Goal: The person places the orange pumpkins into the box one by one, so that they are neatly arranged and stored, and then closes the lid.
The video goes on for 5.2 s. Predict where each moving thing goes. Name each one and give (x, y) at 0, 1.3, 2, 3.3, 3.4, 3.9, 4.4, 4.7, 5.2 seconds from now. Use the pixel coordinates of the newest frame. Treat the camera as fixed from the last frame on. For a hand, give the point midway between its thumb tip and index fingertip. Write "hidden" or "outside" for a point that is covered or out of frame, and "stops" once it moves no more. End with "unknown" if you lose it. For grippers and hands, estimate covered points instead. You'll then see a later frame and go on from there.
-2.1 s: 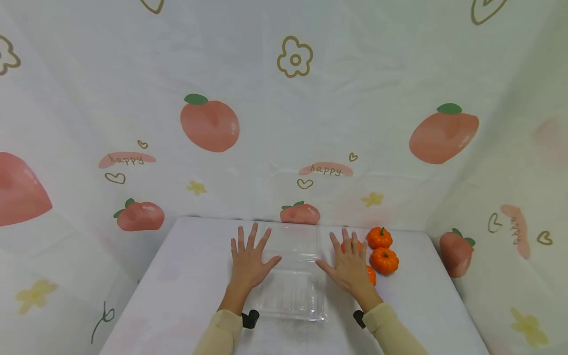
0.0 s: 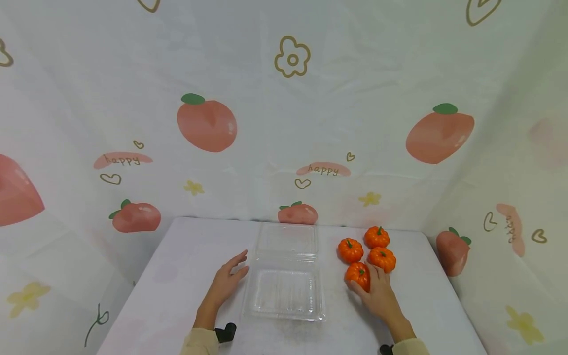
small orange pumpkin: (358, 276) (356, 276) (357, 255) (326, 240) (323, 241) (310, 247) (297, 252) (290, 256) (280, 264)
left hand: (244, 261) (251, 271) stops
right hand: (358, 273) (358, 272) (357, 252) (326, 240) (322, 240) (309, 248) (296, 253) (289, 257) (277, 267)

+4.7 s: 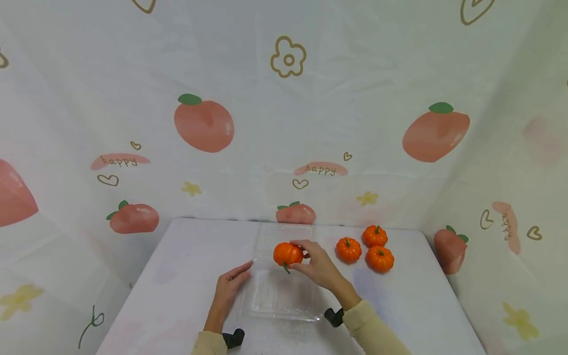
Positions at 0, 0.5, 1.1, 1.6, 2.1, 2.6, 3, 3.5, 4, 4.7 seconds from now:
small orange pumpkin: (288, 255) (278, 264) (269, 268) (266, 268) (265, 271) (265, 278) stops
right hand: (287, 257) (275, 267) (267, 272) (264, 272) (262, 275) (268, 279) (270, 278) (267, 276) (267, 264) (285, 255)

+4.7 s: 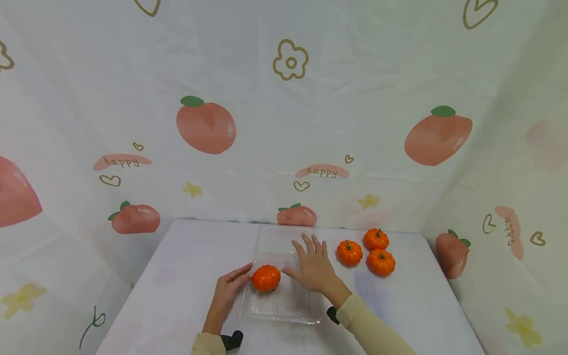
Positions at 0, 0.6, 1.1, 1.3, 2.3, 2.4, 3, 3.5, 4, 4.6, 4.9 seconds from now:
small orange pumpkin: (350, 253) (350, 253) (350, 253) (350, 253) (348, 252) (348, 252) (344, 255) (339, 251) (330, 248) (319, 257) (311, 262)
right hand: (286, 257) (307, 254) (327, 252) (332, 254) (343, 254) (344, 254) (338, 258) (336, 252) (328, 249) (315, 257) (306, 262)

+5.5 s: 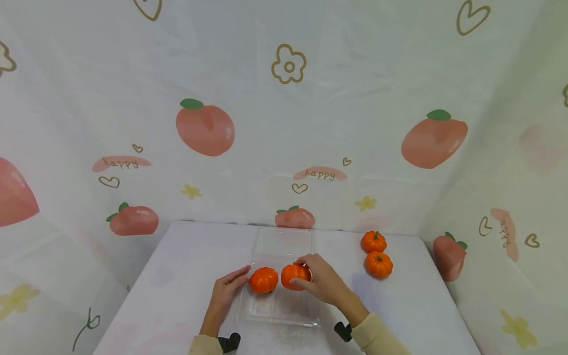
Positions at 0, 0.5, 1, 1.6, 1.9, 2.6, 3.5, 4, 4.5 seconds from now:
small orange pumpkin: (296, 276) (286, 287) (280, 296) (273, 302) (268, 304) (263, 304) stops
right hand: (290, 277) (282, 288) (275, 299) (266, 303) (264, 305) (260, 304) (256, 304) (260, 293) (265, 283)

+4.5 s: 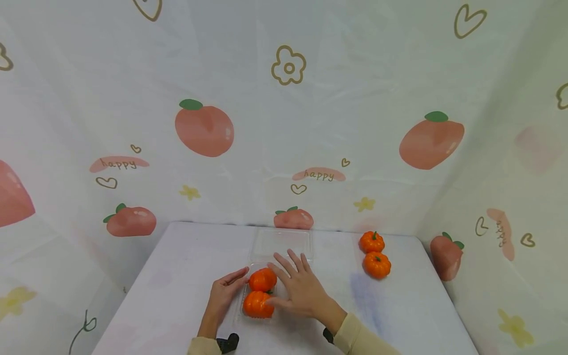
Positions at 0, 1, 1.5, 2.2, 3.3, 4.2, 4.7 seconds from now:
right hand: (265, 284) (294, 265) (312, 260) (343, 251) (382, 259) (377, 264) (372, 258)

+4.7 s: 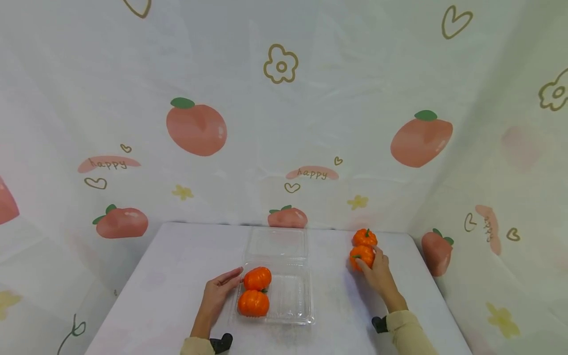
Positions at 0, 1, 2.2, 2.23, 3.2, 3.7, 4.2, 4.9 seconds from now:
small orange pumpkin: (362, 257) (344, 239) (309, 249) (308, 250) (296, 270) (294, 273) (293, 276) (291, 282)
right hand: (365, 255) (344, 237) (310, 254) (309, 254) (294, 273) (292, 276) (291, 280) (290, 282)

